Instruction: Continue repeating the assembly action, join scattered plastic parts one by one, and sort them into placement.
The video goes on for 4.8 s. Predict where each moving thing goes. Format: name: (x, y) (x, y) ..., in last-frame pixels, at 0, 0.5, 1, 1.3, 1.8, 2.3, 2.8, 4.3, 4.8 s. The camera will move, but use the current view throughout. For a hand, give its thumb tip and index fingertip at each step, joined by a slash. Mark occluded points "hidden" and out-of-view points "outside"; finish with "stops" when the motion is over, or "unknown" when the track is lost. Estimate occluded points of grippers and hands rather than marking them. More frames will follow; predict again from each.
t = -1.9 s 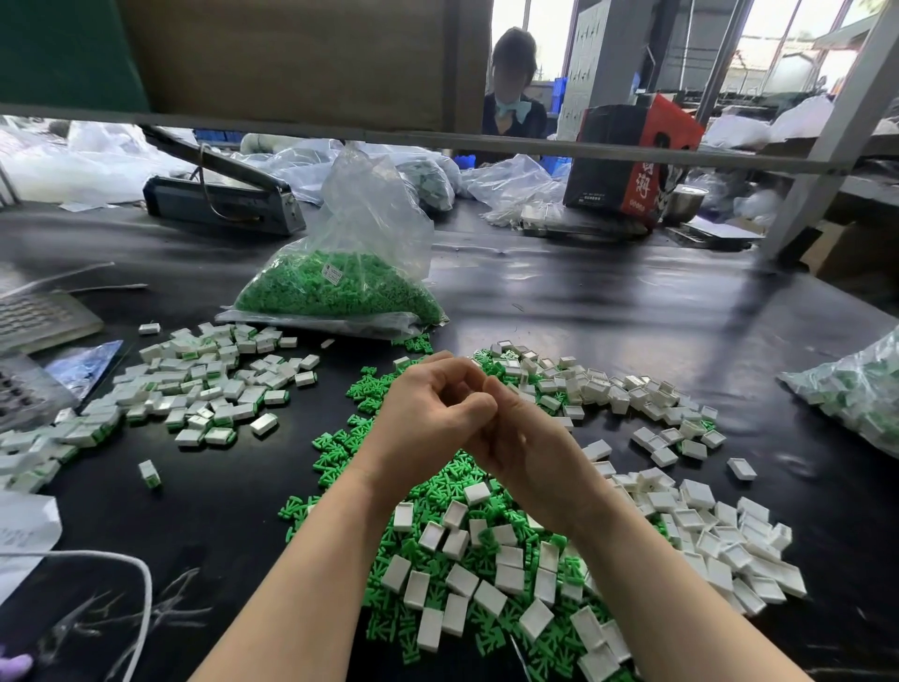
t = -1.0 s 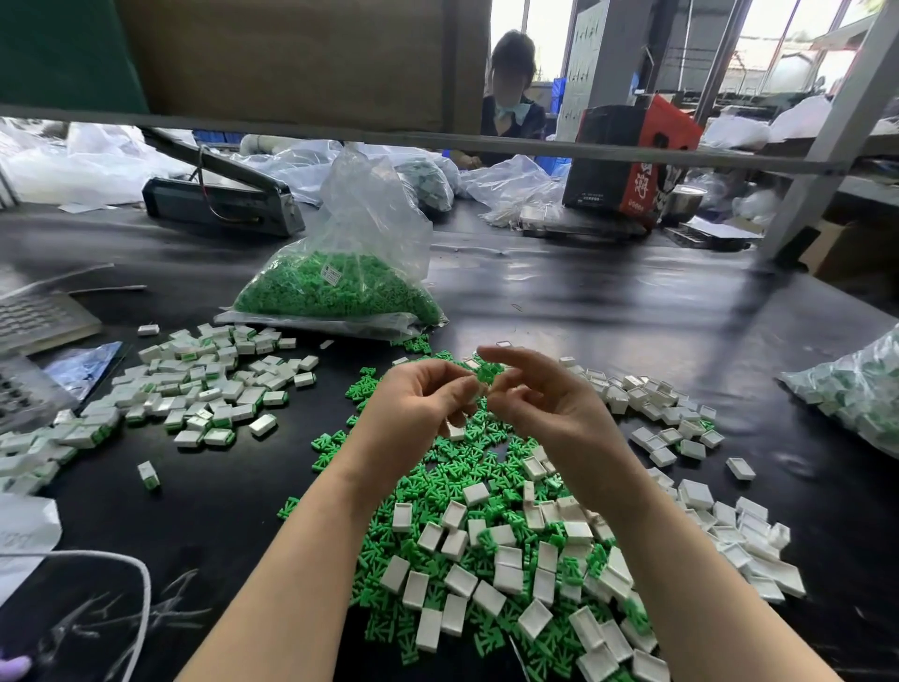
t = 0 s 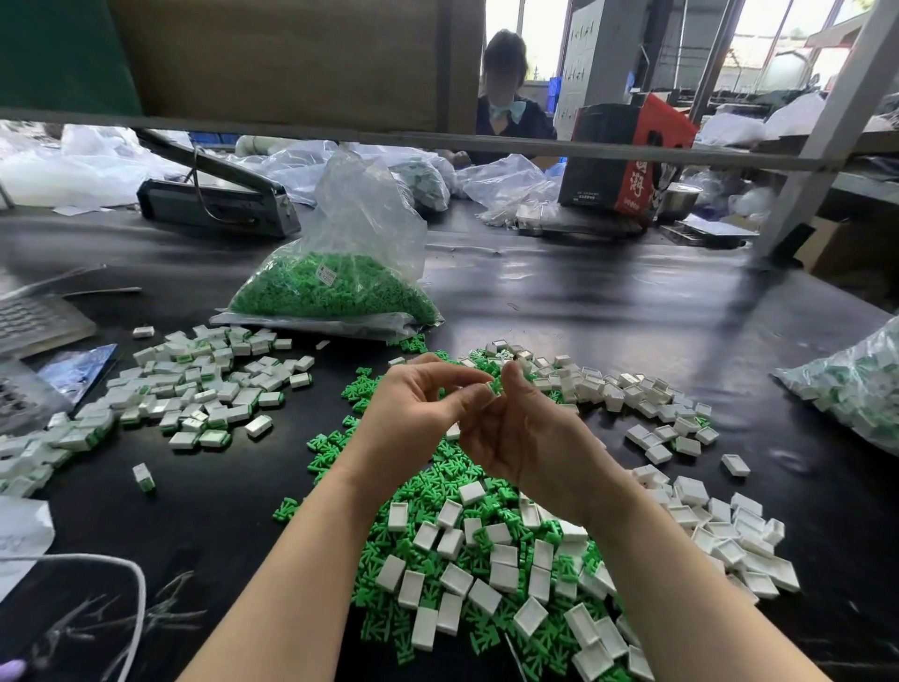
white plastic cap: hidden hidden hidden hidden hidden hidden hidden (539, 452) (494, 403)
left hand: (491, 389)/(498, 379) (482, 404)/(477, 410) (480, 401)/(485, 407) (482, 404)/(487, 407) (487, 397)/(487, 405) (475, 399)/(487, 401) (483, 406)/(476, 407) (303, 369)/(321, 355) (498, 405)/(499, 419)
right hand: (503, 363)/(456, 409) (482, 387)/(437, 397) (479, 385)/(436, 409) (478, 384)/(437, 407) (477, 385)/(439, 411) (496, 366)/(457, 429) (477, 389)/(442, 403) (525, 450)/(516, 443) (481, 420)/(488, 406)

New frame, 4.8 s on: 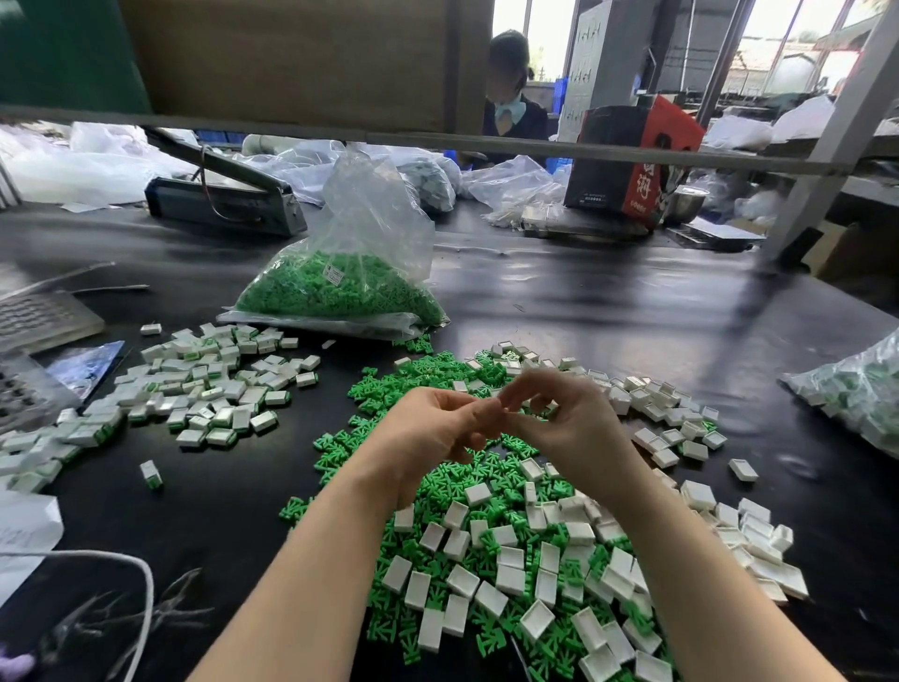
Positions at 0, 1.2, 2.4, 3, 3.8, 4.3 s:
white plastic cap: (501, 405) (464, 383) (487, 394) (484, 392) (487, 409) hidden
green plastic clip: hidden hidden (500, 378) (497, 391) (491, 408) hidden
left hand: (505, 407)/(505, 420) (476, 390)/(470, 383) (496, 398)/(487, 396) (488, 393)/(487, 389) (483, 415)/(489, 409) (482, 428)/(487, 423)
right hand: (488, 421)/(495, 408) (461, 451)/(449, 442) (502, 378)/(505, 374) (499, 388)/(502, 389) (491, 414)/(506, 445) (478, 430)/(494, 458)

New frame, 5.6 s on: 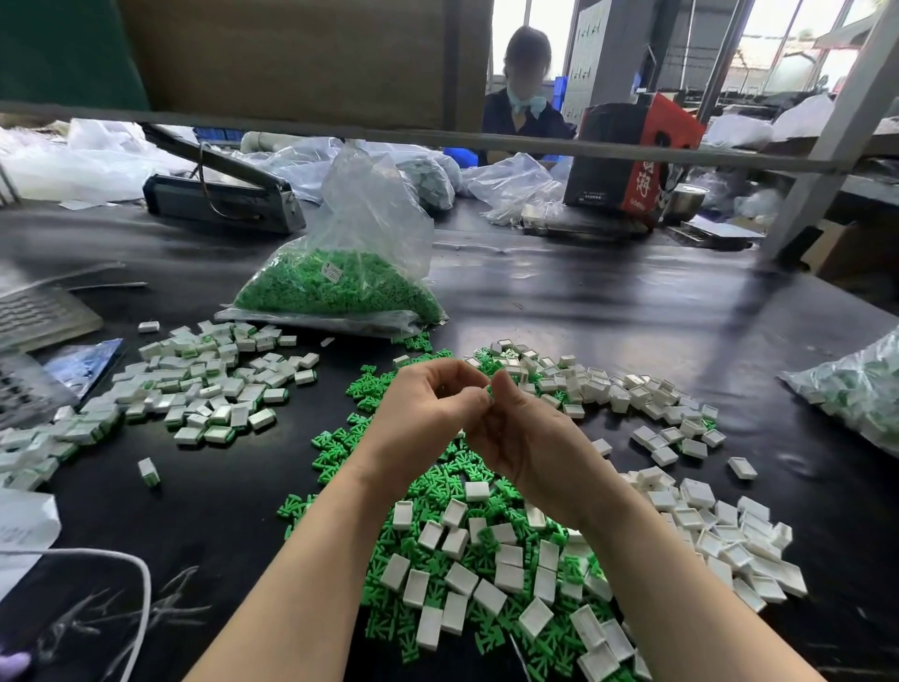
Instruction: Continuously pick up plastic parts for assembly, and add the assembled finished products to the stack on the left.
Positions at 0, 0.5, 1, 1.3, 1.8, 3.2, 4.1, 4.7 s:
white plastic cap: (534, 468) (534, 468) (534, 468) (534, 468) (534, 468) (497, 403) (462, 381) (466, 383)
left hand: (494, 394)/(497, 399) (488, 401)/(489, 407) (489, 401)/(489, 407) (487, 401)/(487, 406) (451, 376)/(449, 376) (500, 417)/(495, 406) (472, 383)/(473, 374) (477, 383)/(464, 379)
right hand: (494, 368)/(449, 397) (484, 377)/(442, 398) (485, 381)/(445, 391) (486, 379)/(443, 395) (508, 370)/(487, 423) (505, 398)/(504, 395) (473, 459)/(466, 456) (472, 469)/(464, 458)

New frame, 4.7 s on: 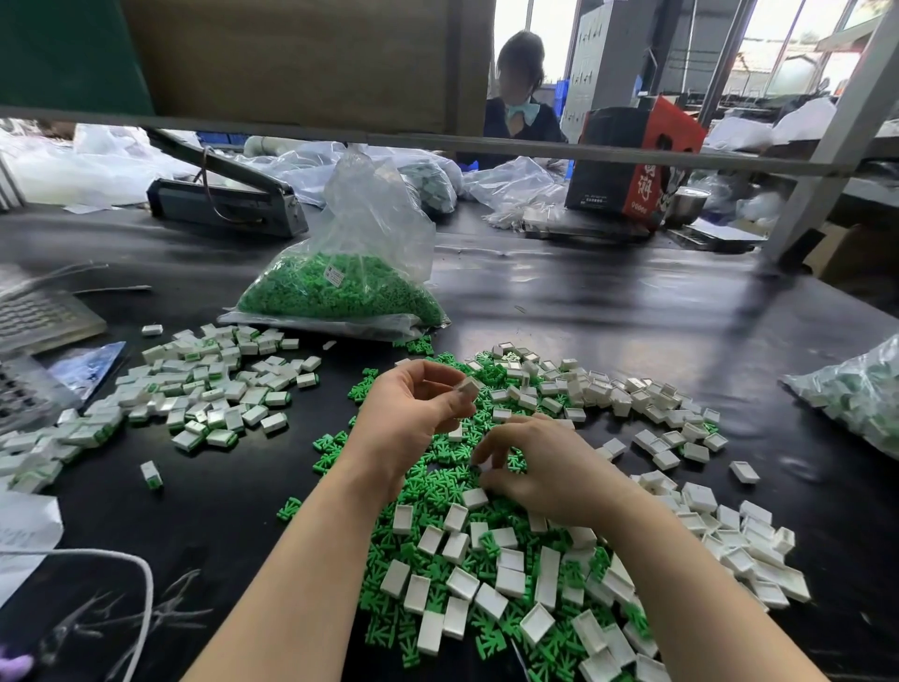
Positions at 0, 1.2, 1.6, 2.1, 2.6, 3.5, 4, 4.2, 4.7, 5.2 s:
white plastic cap: (468, 387) (485, 387) (486, 392) (488, 400) (489, 414) (480, 430) (481, 428) (481, 427) (481, 425) (484, 416)
green plastic clip: hidden (499, 383) (497, 388) (496, 397) (494, 411) (486, 427) (486, 425) (487, 424) (487, 422) (493, 419)
left hand: (478, 387)/(465, 383) (490, 390)/(482, 383) (492, 397)/(482, 388) (488, 404)/(486, 394) (486, 418)/(486, 413) (476, 436)/(482, 431) (475, 427)/(476, 444) (478, 432)/(479, 448) (481, 431)/(481, 445) (485, 422)/(500, 422)
right hand: (474, 473)/(466, 462) (503, 388)/(510, 380) (503, 392)/(509, 384) (497, 403)/(497, 416) (495, 415)/(499, 445) (486, 437)/(502, 463) (482, 429)/(502, 460) (482, 433)/(503, 464) (486, 432)/(507, 461) (495, 404)/(499, 451)

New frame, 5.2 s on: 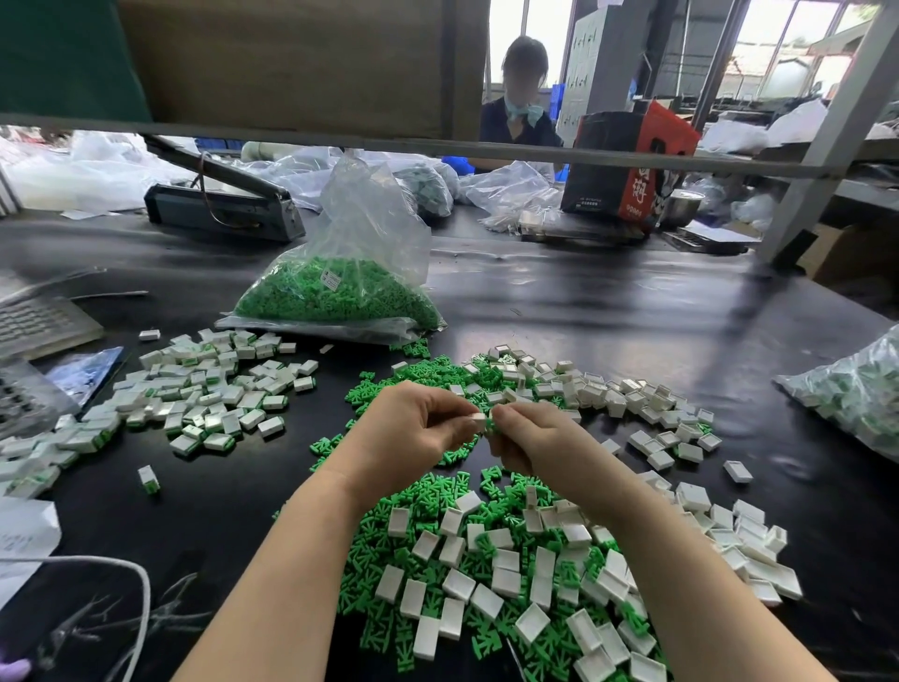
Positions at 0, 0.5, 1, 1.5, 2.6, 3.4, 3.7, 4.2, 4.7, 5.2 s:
white plastic cap: (479, 418) hidden hidden hidden (486, 402) (490, 399) (488, 401) (487, 412) (483, 400) hidden
green plastic clip: (489, 420) hidden hidden hidden (492, 401) (493, 396) (492, 400) (490, 399) (487, 398) hidden
left hand: (480, 423)/(495, 423) (469, 411)/(470, 433) (471, 423)/(472, 442) (473, 442)/(464, 459) (482, 406)/(489, 404) (487, 398)/(497, 399) (484, 404)/(495, 407) (488, 408)/(501, 418) (485, 405)/(494, 413) (477, 410)/(483, 417)
right hand: (490, 406)/(495, 452) (491, 407)/(493, 428) (481, 424)/(488, 454) (483, 444)/(503, 466) (512, 373)/(477, 441) (499, 373)/(472, 411) (495, 372)/(468, 422) (486, 382)/(467, 420) (487, 383)/(463, 420) (472, 398)/(445, 426)

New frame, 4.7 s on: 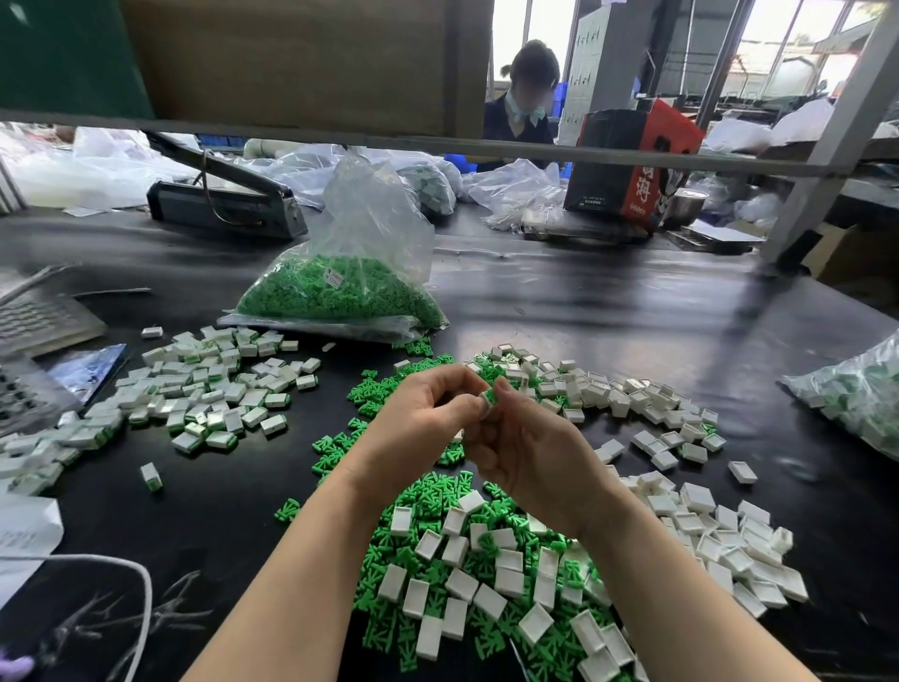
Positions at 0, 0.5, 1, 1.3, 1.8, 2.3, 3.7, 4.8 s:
white plastic cap: hidden hidden hidden hidden hidden hidden (461, 398) (485, 386)
left hand: (488, 404)/(497, 412) (480, 409)/(486, 416) (485, 409)/(487, 418) (483, 405)/(480, 418) (356, 364)/(372, 369) (235, 416)/(262, 381) (468, 398)/(462, 396) (492, 394)/(491, 387)
right hand: (490, 382)/(465, 419) (475, 397)/(448, 425) (482, 392)/(452, 425) (476, 385)/(443, 423) (527, 385)/(515, 406) (522, 432)/(515, 430) (481, 477)/(479, 448) (507, 386)/(512, 371)

